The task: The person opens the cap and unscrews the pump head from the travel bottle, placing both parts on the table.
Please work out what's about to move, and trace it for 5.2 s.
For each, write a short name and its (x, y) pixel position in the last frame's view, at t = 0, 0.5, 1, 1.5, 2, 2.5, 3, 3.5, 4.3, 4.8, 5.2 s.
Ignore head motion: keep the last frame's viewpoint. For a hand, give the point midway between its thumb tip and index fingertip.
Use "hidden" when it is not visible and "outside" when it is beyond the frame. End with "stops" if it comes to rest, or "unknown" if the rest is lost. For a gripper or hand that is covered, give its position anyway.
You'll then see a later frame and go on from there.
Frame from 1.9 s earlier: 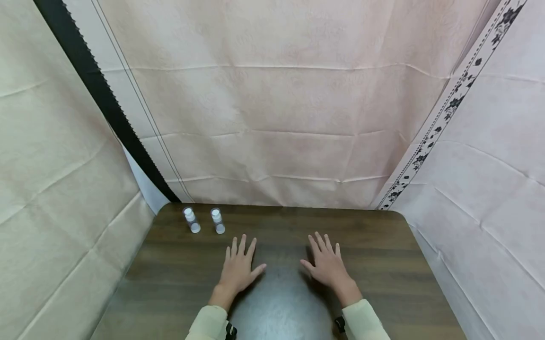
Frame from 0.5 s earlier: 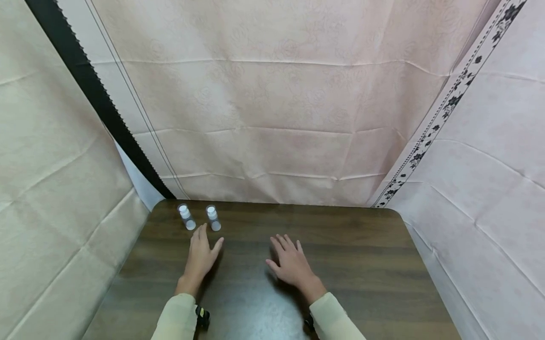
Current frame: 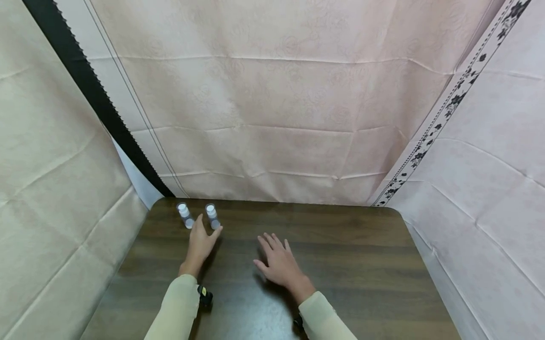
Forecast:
small clear travel bottle: (214, 220) (214, 220) (213, 220) (213, 220) (216, 218) (228, 222) (239, 224) (255, 229) (280, 238) (286, 243) (287, 244)
clear plastic cap: (210, 208) (210, 208) (210, 209) (210, 210) (216, 208) (230, 211) (244, 212) (267, 220) (296, 236) (302, 241) (303, 242)
white pump head: (211, 212) (211, 212) (211, 212) (211, 212) (216, 211) (229, 214) (243, 215) (265, 222) (292, 237) (298, 242) (299, 242)
left hand: (209, 220) (211, 218) (212, 218) (214, 218) (217, 218) (229, 220) (241, 221) (259, 227) (281, 240) (286, 243) (286, 243)
right hand: (254, 249) (248, 250) (250, 250) (253, 249) (267, 245) (280, 238) (288, 236) (296, 232) (296, 233) (294, 239) (295, 242)

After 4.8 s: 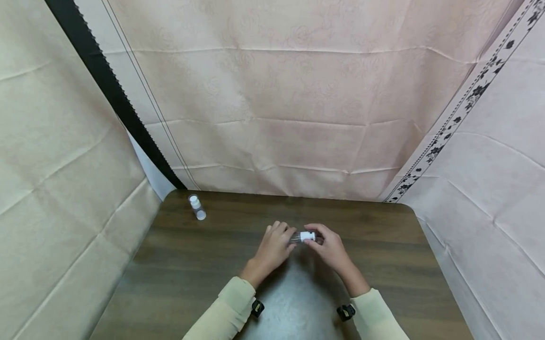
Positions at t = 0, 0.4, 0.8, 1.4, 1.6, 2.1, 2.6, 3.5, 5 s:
small clear travel bottle: (295, 237) (295, 238) (295, 239) (288, 240) (284, 239) (280, 238) stops
clear plastic cap: (311, 236) (311, 237) (311, 238) (315, 238) (317, 235) (319, 231) (316, 226) stops
white pump head: (307, 236) (307, 237) (306, 238) (299, 239) (296, 238) (291, 233) stops
left hand: (294, 238) (294, 237) (294, 238) (288, 239) (284, 239) (281, 238) stops
right hand: (302, 234) (303, 236) (304, 237) (310, 237) (312, 235) (314, 232) (310, 226) (310, 226) (312, 220)

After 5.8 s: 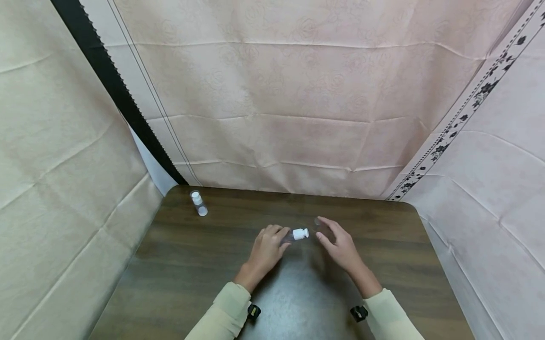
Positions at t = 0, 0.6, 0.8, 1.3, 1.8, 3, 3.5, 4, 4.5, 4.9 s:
small clear travel bottle: (288, 237) (297, 240) (299, 242) (301, 244) (301, 244) (299, 243) (301, 244) stops
white pump head: (301, 234) (308, 241) (311, 243) (312, 243) (312, 243) (311, 243) (313, 243) stops
left hand: (288, 237) (295, 239) (297, 239) (298, 240) (299, 242) (298, 244) stops
right hand: (316, 226) (307, 234) (309, 237) (310, 240) (310, 240) (307, 241) (308, 236) (308, 240) (309, 244) (310, 238)

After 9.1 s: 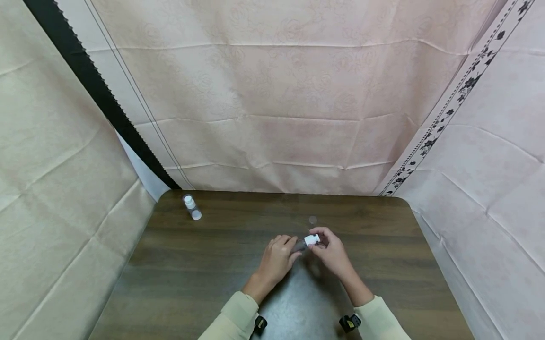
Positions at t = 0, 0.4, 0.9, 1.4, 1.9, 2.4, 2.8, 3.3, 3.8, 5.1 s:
small clear travel bottle: (299, 245) (299, 245) (297, 244) (295, 243) (295, 241) (294, 240) (293, 239) (292, 239) (291, 235) (286, 215)
white pump head: (312, 240) (314, 237) (323, 230) (330, 224) stops
left hand: (298, 246) (298, 245) (296, 244) (294, 243) (292, 240) (291, 240) (291, 240) (289, 240) (289, 237) (288, 215)
right hand: (307, 239) (310, 236) (319, 229) (327, 222) (328, 220) (328, 221) (329, 222) (328, 221) (329, 222) (320, 241)

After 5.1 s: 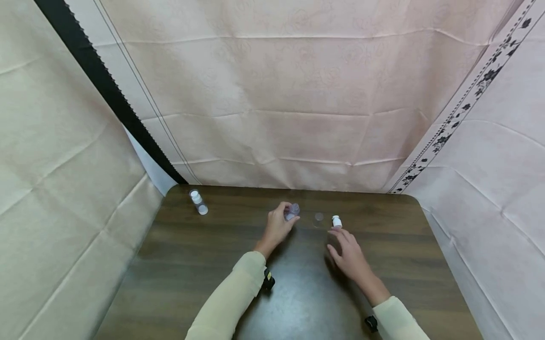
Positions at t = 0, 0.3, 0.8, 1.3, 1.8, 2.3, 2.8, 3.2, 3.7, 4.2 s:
left hand: (294, 212) (295, 212) (295, 214) (295, 215) (284, 213) (257, 213) (229, 217) (208, 217) (190, 209) (195, 204)
right hand: (326, 239) (322, 247) (317, 253) (316, 252) (310, 241) (296, 230) (278, 229) (268, 228) (257, 232) (248, 235)

